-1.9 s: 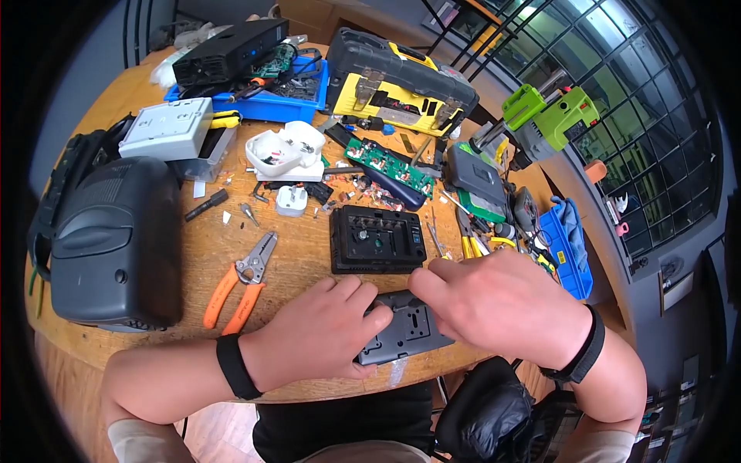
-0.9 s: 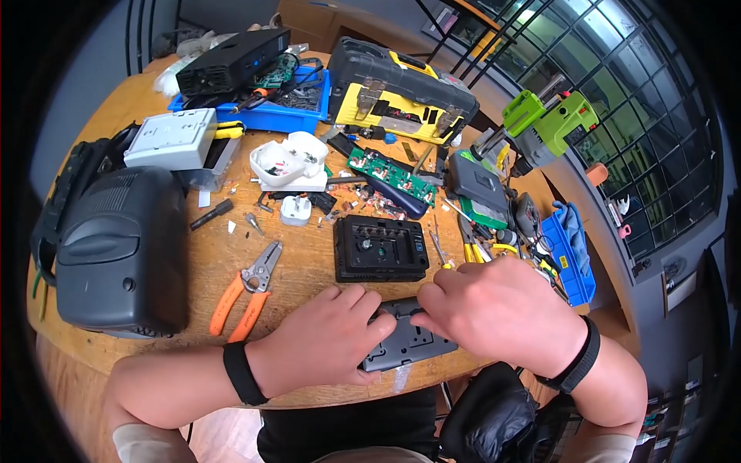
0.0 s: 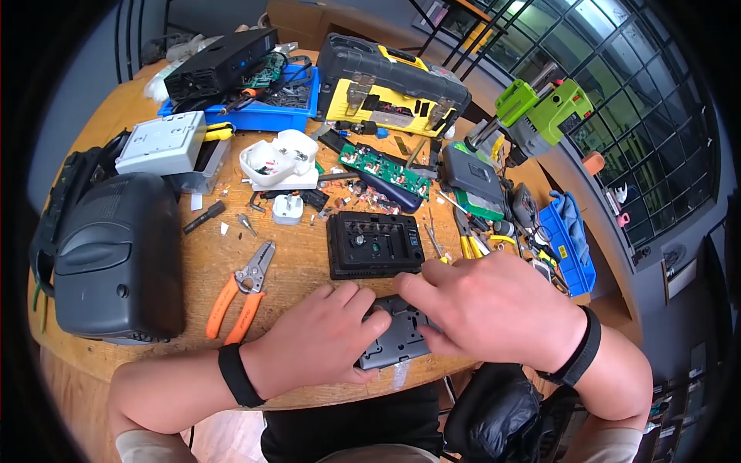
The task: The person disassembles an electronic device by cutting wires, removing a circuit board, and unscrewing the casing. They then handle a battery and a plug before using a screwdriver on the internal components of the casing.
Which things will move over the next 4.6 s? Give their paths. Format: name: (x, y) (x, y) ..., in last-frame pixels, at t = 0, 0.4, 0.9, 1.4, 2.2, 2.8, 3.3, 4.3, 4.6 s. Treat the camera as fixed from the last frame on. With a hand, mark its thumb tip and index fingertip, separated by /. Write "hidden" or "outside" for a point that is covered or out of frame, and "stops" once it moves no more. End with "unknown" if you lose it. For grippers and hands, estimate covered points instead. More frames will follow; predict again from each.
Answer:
left hand: (363, 371)/(365, 326) (367, 369)/(377, 320) stops

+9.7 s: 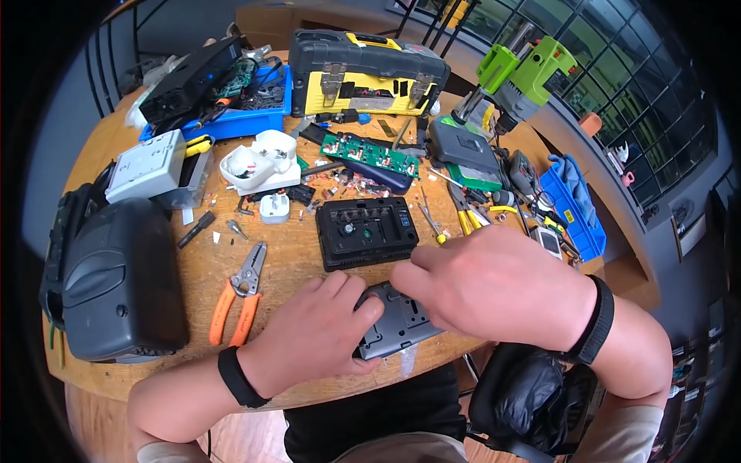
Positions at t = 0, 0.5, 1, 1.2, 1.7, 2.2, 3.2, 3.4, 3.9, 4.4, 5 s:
small black-handled screwdriver: hidden (450, 268) (482, 266) (481, 252) (348, 158) (280, 131) (268, 127) (273, 124) (144, 239) hidden hidden
left hand: (370, 361)/(366, 311) (369, 361)/(366, 309) (372, 361)/(367, 311) (371, 361)/(364, 314) (370, 359)/(364, 313) (365, 350)/(368, 313) (371, 359)/(374, 313) (372, 359)/(375, 311) (374, 358)/(374, 310) (361, 350)/(368, 313) (353, 338)/(363, 316)
right hand: (422, 304)/(439, 283) (454, 282)/(474, 264) (491, 278)/(492, 265) (489, 263)/(492, 250) (356, 170)/(366, 160) (274, 138)/(279, 133) (278, 131)/(281, 133) (282, 130)/(288, 134) (170, 211)/(150, 212) unknown

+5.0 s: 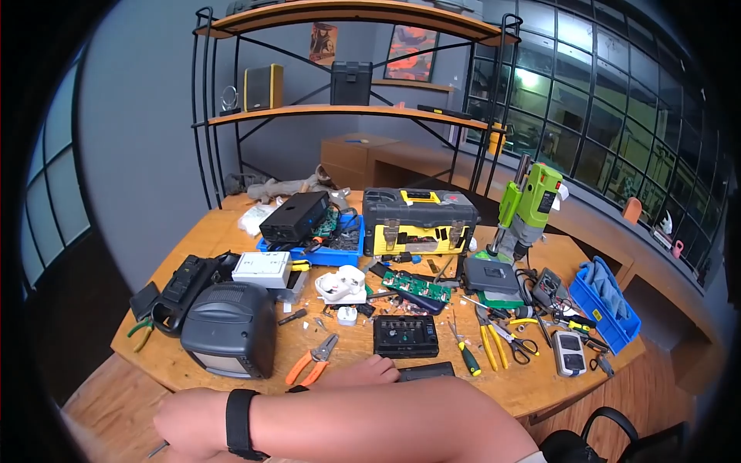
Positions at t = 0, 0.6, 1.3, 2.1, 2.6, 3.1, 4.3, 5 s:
small black-handled screwdriver: (161, 447) (187, 456) (367, 285) (348, 296) (370, 280) (371, 298) (372, 300) (368, 291)
left hand: (380, 395)/(390, 383) (388, 395)/(393, 378) (390, 413)/(393, 380) (389, 406)/(394, 381) stops
right hand: (179, 435)/(181, 431) (201, 435)/(207, 431) (370, 288)/(364, 282) (349, 299)/(341, 289) (366, 283)/(363, 276) (375, 295)/(371, 290) (375, 292)/(373, 290) (370, 293)/(368, 286)

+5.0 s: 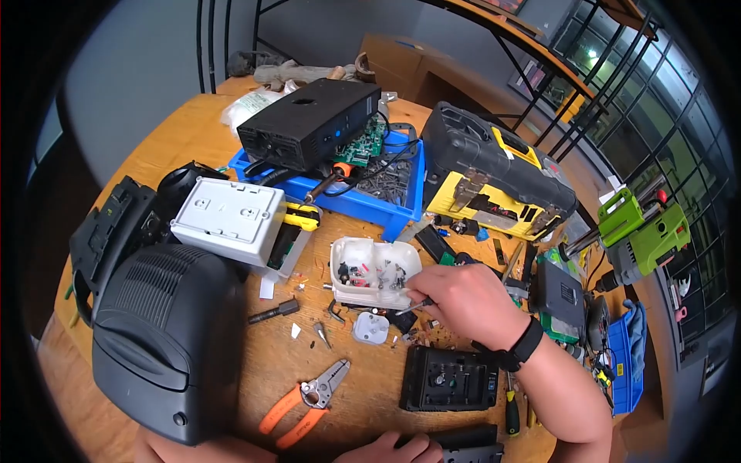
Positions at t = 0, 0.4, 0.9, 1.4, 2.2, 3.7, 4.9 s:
small black-handled screwdriver: (421, 303) (444, 315) (552, 382) (550, 461) outside outside outside
right hand: (423, 306)/(425, 294) (434, 310)/(432, 291) (541, 385)/(541, 381) (540, 454)/(533, 454) outside (524, 459)/(521, 461) (523, 459)/(519, 462)

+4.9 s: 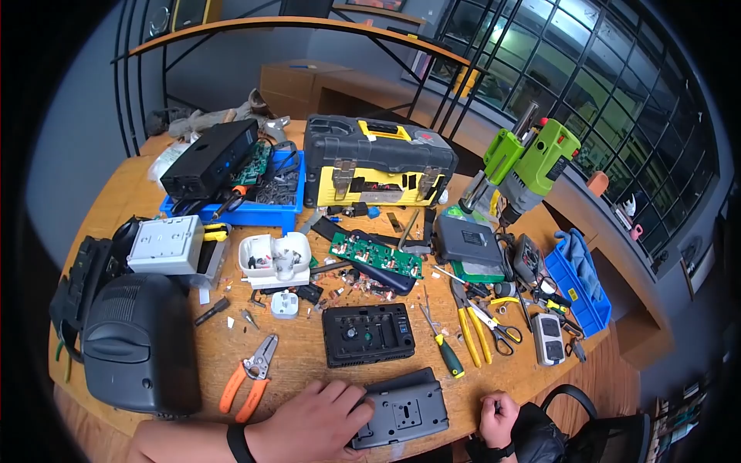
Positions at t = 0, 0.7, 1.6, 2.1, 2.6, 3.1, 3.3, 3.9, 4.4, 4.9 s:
small black-handled screwdriver: (497, 405) (498, 405) (498, 406) (444, 306) (388, 287) (373, 290) (377, 285) (383, 285) (375, 291) (429, 263)
right hand: (487, 399)/(485, 404) (485, 399)/(485, 403) (488, 398)/(487, 404) (434, 306)/(433, 301) (384, 294)/(386, 289) (381, 293)/(378, 287) (379, 292)/(379, 286) (384, 292)/(388, 287) (382, 296)/(386, 288) (413, 275)/(413, 269)

